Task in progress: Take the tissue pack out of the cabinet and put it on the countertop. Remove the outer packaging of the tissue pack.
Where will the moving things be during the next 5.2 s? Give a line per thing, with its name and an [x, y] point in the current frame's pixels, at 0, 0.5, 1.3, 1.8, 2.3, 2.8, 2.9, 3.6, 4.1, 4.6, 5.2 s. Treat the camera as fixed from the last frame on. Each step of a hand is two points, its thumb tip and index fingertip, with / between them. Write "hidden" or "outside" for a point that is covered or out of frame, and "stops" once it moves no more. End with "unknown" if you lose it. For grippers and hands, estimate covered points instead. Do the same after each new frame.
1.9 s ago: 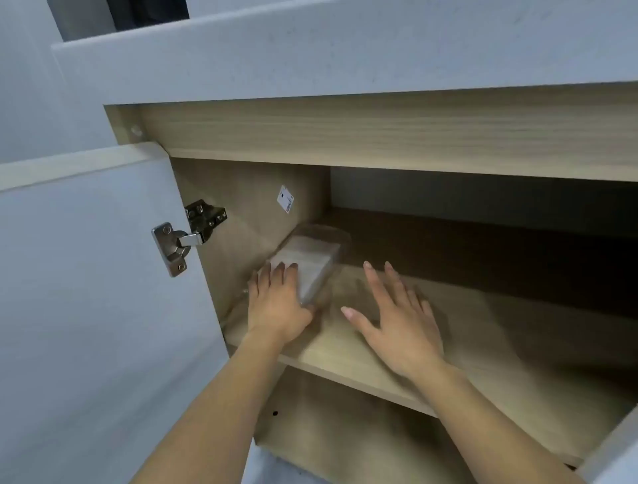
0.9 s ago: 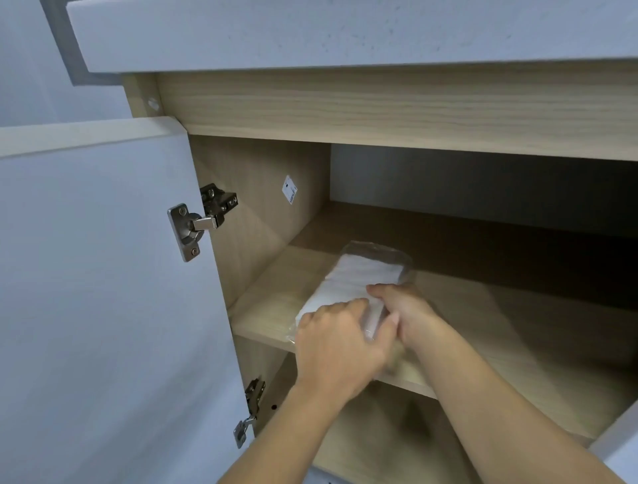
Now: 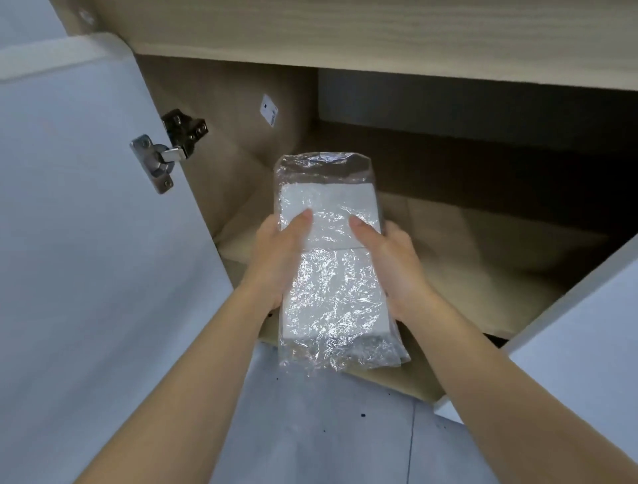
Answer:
clear plastic tissue bag: [334, 261] [356, 323] hidden hidden hidden outside outside outside outside outside outside
white tissue stack: [329, 216] [341, 238] hidden hidden hidden outside outside outside outside outside outside
white tissue stack: [335, 294] [367, 405] hidden hidden hidden outside outside outside outside hidden outside
left hand: [312, 206]/[309, 211] [300, 231]/[309, 222] unknown
right hand: [349, 219]/[349, 220] [390, 231]/[382, 239] unknown

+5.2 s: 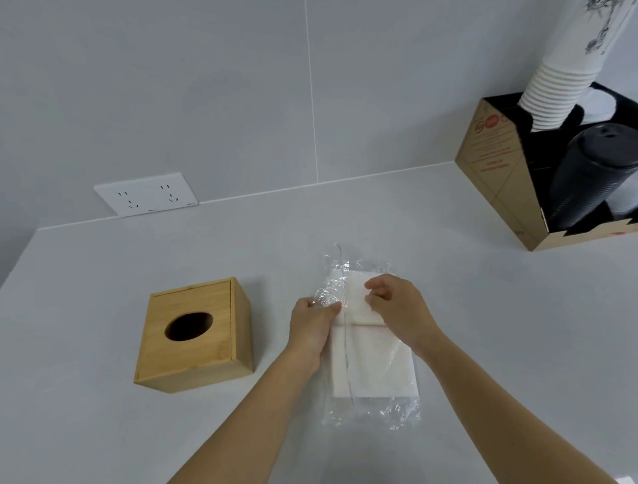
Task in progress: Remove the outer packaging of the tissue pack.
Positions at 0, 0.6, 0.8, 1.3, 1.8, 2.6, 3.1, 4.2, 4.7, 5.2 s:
clear plastic tissue bag: [367, 339] [366, 341] [376, 341] [370, 331] [368, 334] [374, 347] [372, 348] [361, 334] [375, 340] [390, 343]
white tissue stack: [361, 297] [363, 299] [362, 298] [343, 313] [340, 313] [340, 305] [344, 297] [343, 255] [339, 259] [336, 271]
white tissue stack: [372, 361] [375, 362] [396, 357] [402, 326] [400, 324] [398, 322] [401, 295] [401, 273] [392, 268] [386, 256]
left hand: [340, 303]/[328, 304] [332, 312]/[311, 297] [340, 327]/[327, 317] [362, 381]/[375, 365] [366, 363]/[337, 363] [362, 345]/[354, 292] [356, 319]/[359, 288] [369, 287]/[347, 278] [380, 300]/[359, 263] [381, 320]/[358, 299]
right hand: [370, 297]/[363, 286] [375, 301]/[416, 309] [380, 298]/[394, 298] [349, 290]/[352, 273] [346, 289]/[350, 274] [366, 290]/[368, 276] [355, 331]/[357, 280] [389, 250]/[386, 224] [387, 271]/[397, 258] [375, 279]/[366, 244]

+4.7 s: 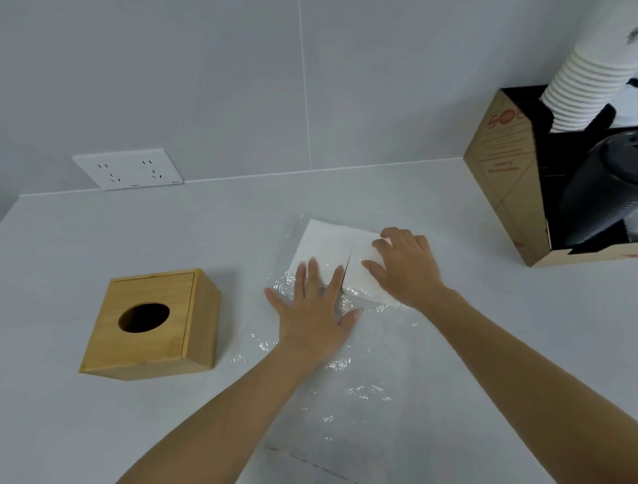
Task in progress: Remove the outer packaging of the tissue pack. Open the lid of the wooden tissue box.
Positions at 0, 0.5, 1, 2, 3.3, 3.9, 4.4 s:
clear plastic tissue bag: [347, 344] [361, 350] [364, 352] [353, 338] stops
white tissue stack: [321, 254] [316, 267] stops
white tissue stack: [374, 271] [368, 259] stops
wooden tissue box with hinged lid: [152, 324] [152, 324] [152, 324] [152, 324] [163, 325] [173, 327] [180, 322]
left hand: [356, 305]/[339, 262] [353, 327]/[334, 300] [345, 326]/[329, 297] [160, 323]/[145, 284] [143, 371]/[147, 279] [153, 330]/[161, 285] [152, 313]/[147, 292]
right hand: [368, 274]/[382, 261] [350, 283]/[350, 243] [353, 282]/[351, 242] [163, 338]/[187, 260] [186, 368]/[196, 312] [200, 360]/[180, 296] [215, 315]/[195, 285]

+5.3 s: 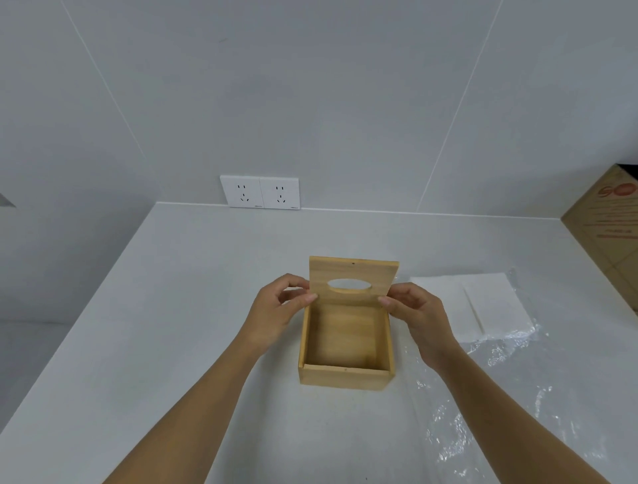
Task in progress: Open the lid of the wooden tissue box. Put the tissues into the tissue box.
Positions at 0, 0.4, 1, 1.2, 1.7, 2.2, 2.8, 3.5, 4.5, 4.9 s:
clear plastic tissue bag: [488, 371] [488, 371] [488, 371] [488, 371] [488, 371] [488, 371] [506, 392] [520, 391] [499, 379] [500, 376]
white tissue stack: [446, 305] [446, 305] [446, 305] [446, 305] [446, 305] [446, 305] [446, 305] [446, 305] [449, 318] [446, 317]
wooden tissue box with hinged lid: [348, 330] [347, 325] [343, 316] stops
left hand: [314, 294]/[313, 290] [316, 284]/[313, 289] [306, 272]/[273, 251] [360, 299]/[325, 254] [481, 383]/[437, 321] outside/[504, 425] [519, 424]/[509, 424] [575, 445]/[546, 454] [458, 298]/[428, 273] [458, 298]/[430, 276]
right hand: [378, 301]/[380, 296] [376, 288]/[382, 297] [378, 286]/[393, 269] [383, 310]/[416, 263] [495, 384]/[519, 317] [590, 455]/[586, 374] outside/[571, 472] [497, 410]/[493, 364] [475, 324]/[470, 330] [460, 314]/[471, 322]

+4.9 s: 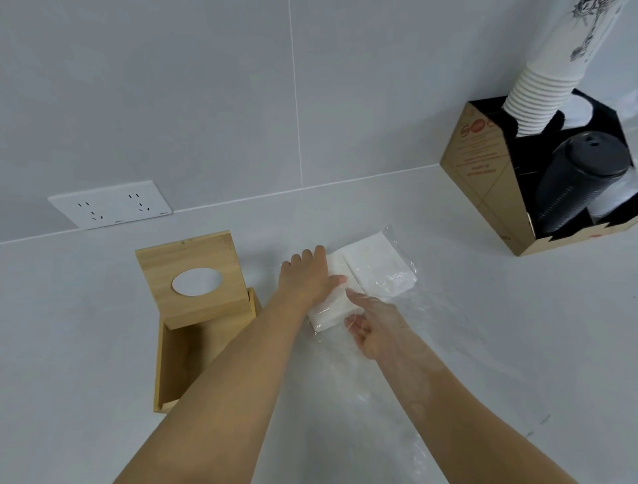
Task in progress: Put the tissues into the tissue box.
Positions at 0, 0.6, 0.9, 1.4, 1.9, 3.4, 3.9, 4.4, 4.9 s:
clear plastic tissue bag: [389, 339] [388, 339] [392, 343] [398, 357] [386, 367] [407, 351] stops
white tissue stack: [332, 295] [333, 302] [346, 305] [370, 337] [437, 385] [404, 371] [307, 334] [245, 330] [204, 338]
left hand: [343, 272]/[317, 254] [338, 266]/[312, 258] [338, 272]/[312, 263] [334, 273]/[307, 254] [454, 326]/[455, 285] [403, 310]/[389, 316] [294, 312]/[301, 308] [218, 314]/[219, 309] [167, 326]/[170, 332]
right hand: [339, 291]/[347, 297] [339, 298]/[341, 292] [352, 307]/[348, 298] [387, 344]/[382, 328] [454, 396]/[454, 380] [431, 385]/[422, 359] [335, 331]/[314, 308] [281, 318]/[274, 316] [239, 315]/[229, 322]

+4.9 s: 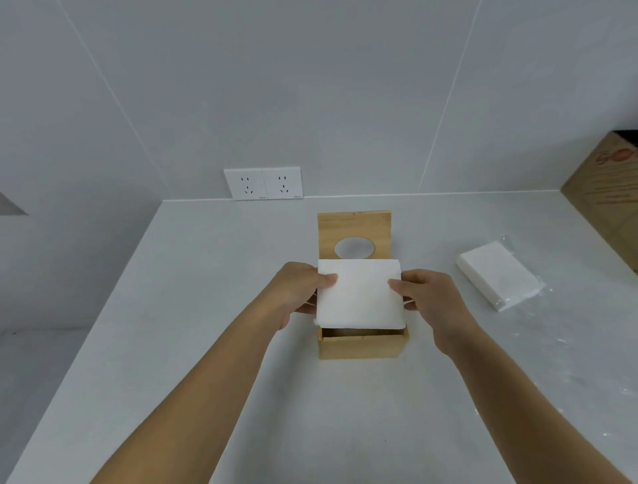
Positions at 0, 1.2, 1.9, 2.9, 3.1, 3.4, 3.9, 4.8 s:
white tissue stack: [360, 293] [356, 305] [356, 311] [368, 306] [370, 310] [371, 309] [365, 312] [364, 312]
left hand: [334, 276]/[334, 282] [322, 295]/[329, 286] [317, 295]/[326, 289] [343, 302]/[351, 306] [342, 315]/[348, 305] [339, 300]/[343, 298] [330, 311]/[344, 294] [327, 309]/[337, 299]
right hand: [392, 281]/[386, 283] [386, 283]/[385, 259] [382, 289]/[386, 274] [385, 298]/[387, 275] [392, 294]/[385, 299] [406, 326]/[397, 310] [392, 305]/[383, 304] [394, 308]/[381, 307]

